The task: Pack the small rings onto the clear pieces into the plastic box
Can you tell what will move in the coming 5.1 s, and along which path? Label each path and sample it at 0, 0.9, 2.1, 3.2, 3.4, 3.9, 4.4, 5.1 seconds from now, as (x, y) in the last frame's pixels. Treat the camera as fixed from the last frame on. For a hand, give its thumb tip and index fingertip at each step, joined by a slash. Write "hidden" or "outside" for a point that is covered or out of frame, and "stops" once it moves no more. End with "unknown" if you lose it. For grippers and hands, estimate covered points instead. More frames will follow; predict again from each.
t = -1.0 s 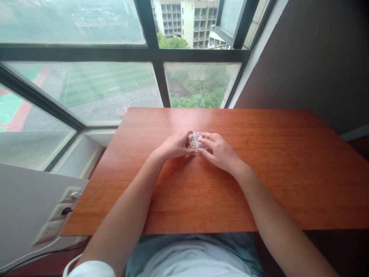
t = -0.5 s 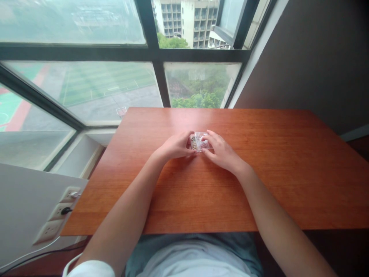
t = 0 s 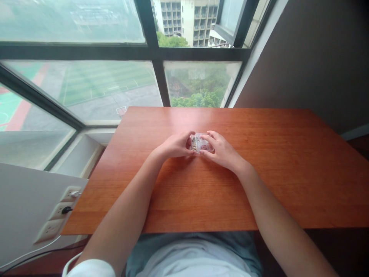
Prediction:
small clear plastic box: (199, 143) (200, 144) (202, 145) (201, 146) (202, 146) (201, 144) (201, 138) (206, 136)
left hand: (197, 155)/(197, 137) (197, 155)/(198, 136) (200, 155)/(200, 135) (198, 156)/(199, 140) (196, 157)/(199, 141) (199, 154)/(198, 139) (199, 149)/(196, 133) (199, 144)/(197, 134)
right hand: (202, 152)/(201, 138) (201, 152)/(198, 138) (200, 152)/(198, 138) (206, 146)/(201, 142) (205, 151)/(201, 141) (205, 152)/(201, 138) (199, 148)/(209, 136) (203, 146)/(211, 143)

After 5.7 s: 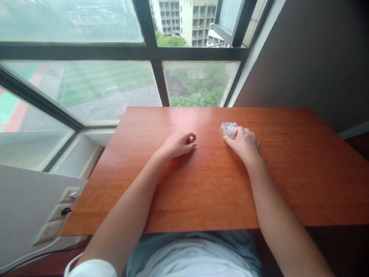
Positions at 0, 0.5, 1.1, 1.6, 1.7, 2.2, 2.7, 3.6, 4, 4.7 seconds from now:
right hand: (226, 137)/(234, 137) (202, 146)/(198, 144) (195, 155)/(189, 148) (192, 150)/(190, 145) stops

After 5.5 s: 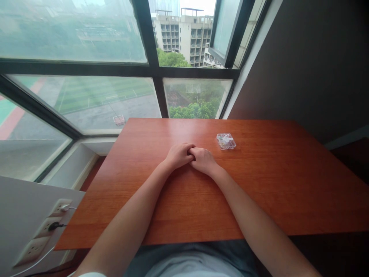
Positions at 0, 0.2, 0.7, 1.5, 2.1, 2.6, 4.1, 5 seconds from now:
right hand: (191, 159)/(188, 155) (192, 159)/(188, 155) (192, 159)/(188, 155) (192, 159)/(187, 154) (192, 159)/(188, 155) (192, 159)/(188, 155) (192, 159)/(188, 155) (214, 141)/(213, 135)

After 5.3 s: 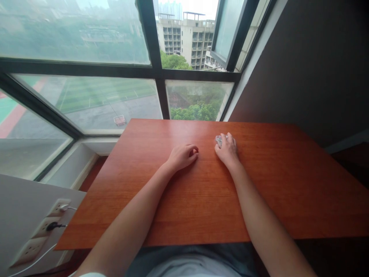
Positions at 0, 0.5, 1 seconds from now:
small clear plastic box: (224, 142) (201, 147) (199, 148)
left hand: (198, 154)/(198, 153) (198, 160)/(200, 142) (196, 157)/(199, 139)
right hand: (218, 144)/(222, 135) (198, 152)/(200, 140) (195, 151)/(198, 140)

